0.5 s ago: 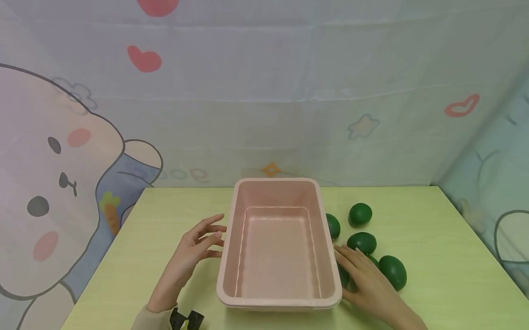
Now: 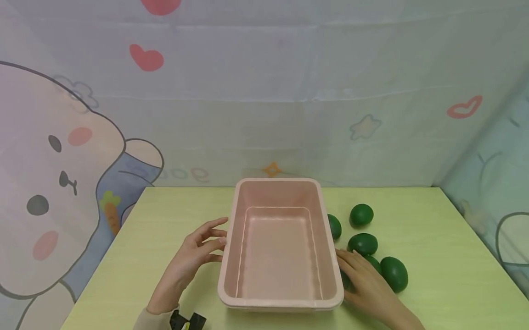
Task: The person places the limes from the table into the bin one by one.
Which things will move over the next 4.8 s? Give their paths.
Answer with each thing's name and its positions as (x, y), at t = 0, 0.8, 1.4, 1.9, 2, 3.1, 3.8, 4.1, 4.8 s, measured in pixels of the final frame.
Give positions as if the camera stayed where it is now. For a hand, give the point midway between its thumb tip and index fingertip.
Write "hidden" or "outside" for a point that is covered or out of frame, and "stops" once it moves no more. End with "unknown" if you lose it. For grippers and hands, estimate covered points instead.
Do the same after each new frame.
dark green lime: (344, 275) (344, 276) (344, 277) (345, 276) (345, 276) (349, 261) (354, 250) (356, 247) (359, 239)
right hand: (324, 265) (324, 266) (323, 267) (324, 267) (325, 266) (337, 254) (343, 246) (344, 243) (347, 236)

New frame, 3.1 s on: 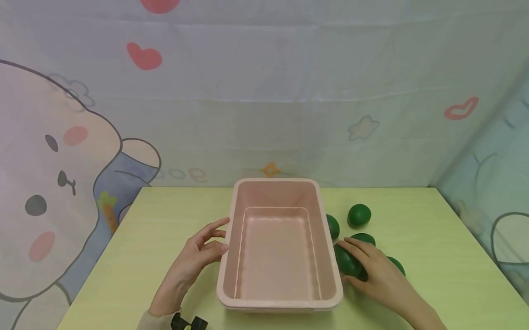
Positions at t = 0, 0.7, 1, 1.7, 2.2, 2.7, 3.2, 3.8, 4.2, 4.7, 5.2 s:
dark green lime: (348, 261) (352, 250) (355, 247) (357, 239) (354, 232) (352, 228) (348, 223) (338, 216) (330, 212) (322, 209) (311, 202)
right hand: (336, 254) (341, 246) (343, 243) (345, 236) (342, 230) (340, 226) (337, 221) (327, 214) (320, 211) (311, 208) (302, 202)

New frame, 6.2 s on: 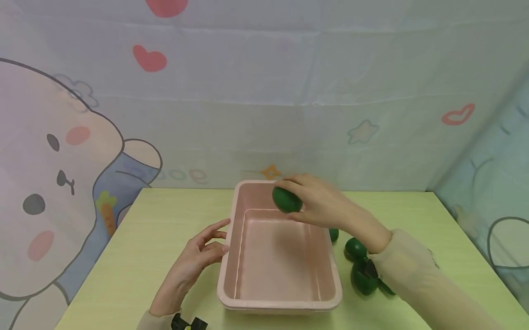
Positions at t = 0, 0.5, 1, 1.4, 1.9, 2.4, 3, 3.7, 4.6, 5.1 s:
dark green lime: (287, 199) (275, 200) (267, 202) (265, 210) (260, 215) (258, 217) (262, 257) stops
right hand: (278, 199) (266, 200) (259, 202) (258, 208) (256, 215) (253, 215) (255, 217) (259, 214) (263, 207) (268, 207)

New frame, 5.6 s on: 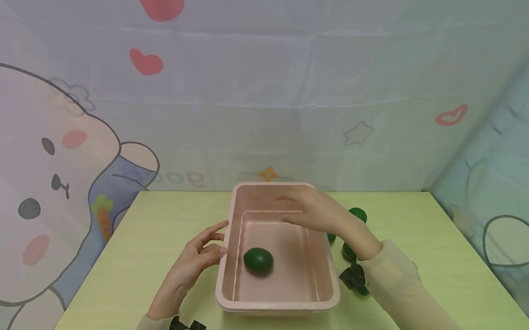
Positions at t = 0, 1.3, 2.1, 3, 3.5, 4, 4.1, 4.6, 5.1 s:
right hand: (273, 205) (294, 216) (311, 220) (328, 233) (336, 238) (348, 239) (350, 239) (362, 240) (371, 244)

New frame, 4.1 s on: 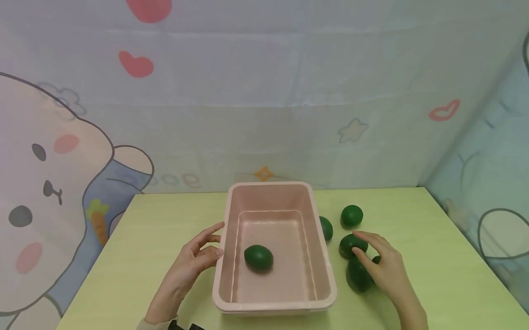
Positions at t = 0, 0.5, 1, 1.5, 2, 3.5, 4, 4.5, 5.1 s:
dark green lime: (381, 269) (381, 269) (381, 269) (381, 269) (381, 269) (385, 271) (387, 269) (387, 261) (378, 249)
right hand: (347, 237) (359, 237) (367, 241) (369, 247) (367, 251) (367, 258) (369, 256) (369, 249) (361, 238)

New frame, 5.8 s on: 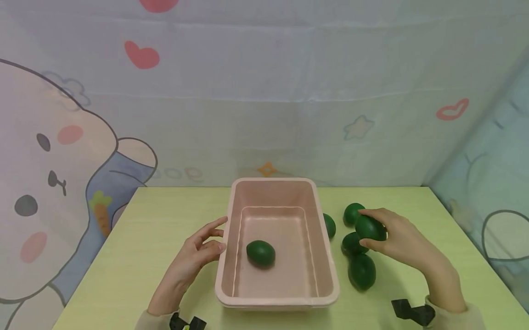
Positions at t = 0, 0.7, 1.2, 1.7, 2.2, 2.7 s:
dark green lime: (371, 230) (356, 210) (346, 203) (331, 196) (318, 192) (303, 190)
right hand: (352, 223) (339, 206) (329, 200) (317, 195) (305, 191) (292, 190)

